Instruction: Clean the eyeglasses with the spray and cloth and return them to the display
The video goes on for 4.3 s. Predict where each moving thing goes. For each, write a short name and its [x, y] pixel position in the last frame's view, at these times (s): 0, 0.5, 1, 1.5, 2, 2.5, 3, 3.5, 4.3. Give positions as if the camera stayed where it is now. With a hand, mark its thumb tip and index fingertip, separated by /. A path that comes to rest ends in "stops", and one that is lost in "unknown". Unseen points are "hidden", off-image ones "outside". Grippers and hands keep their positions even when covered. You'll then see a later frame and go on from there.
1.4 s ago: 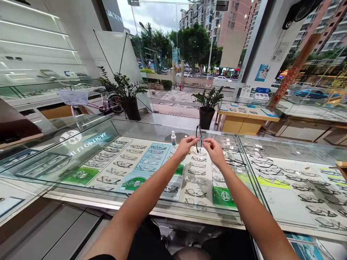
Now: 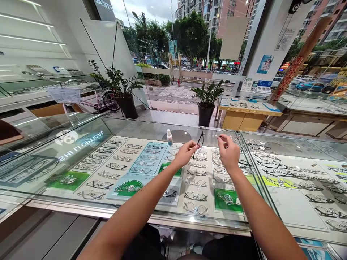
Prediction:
black-framed eyeglasses: [199, 144] [203, 147] [205, 147] [198, 144] [202, 142] [203, 145] [206, 147] stops
small white spray bottle: [169, 137] [169, 137] [169, 137] [169, 137] [169, 137] [169, 137] [169, 137] [170, 137] [178, 142]
left hand: [199, 146]/[198, 148] [203, 149]/[203, 151] [200, 145]/[200, 148] [192, 138]/[192, 140] [201, 147]/[201, 148] [203, 149]/[204, 150] [197, 144]/[200, 144] [176, 139]/[168, 134] [172, 129]/[179, 148]
right hand: [219, 139]/[219, 137] [206, 147]/[207, 146] [212, 147]/[214, 140] [213, 147]/[215, 142] [199, 153]/[199, 147] [201, 151]/[200, 149] [203, 149]/[202, 149] [208, 147]/[204, 150] [208, 147]/[203, 151]

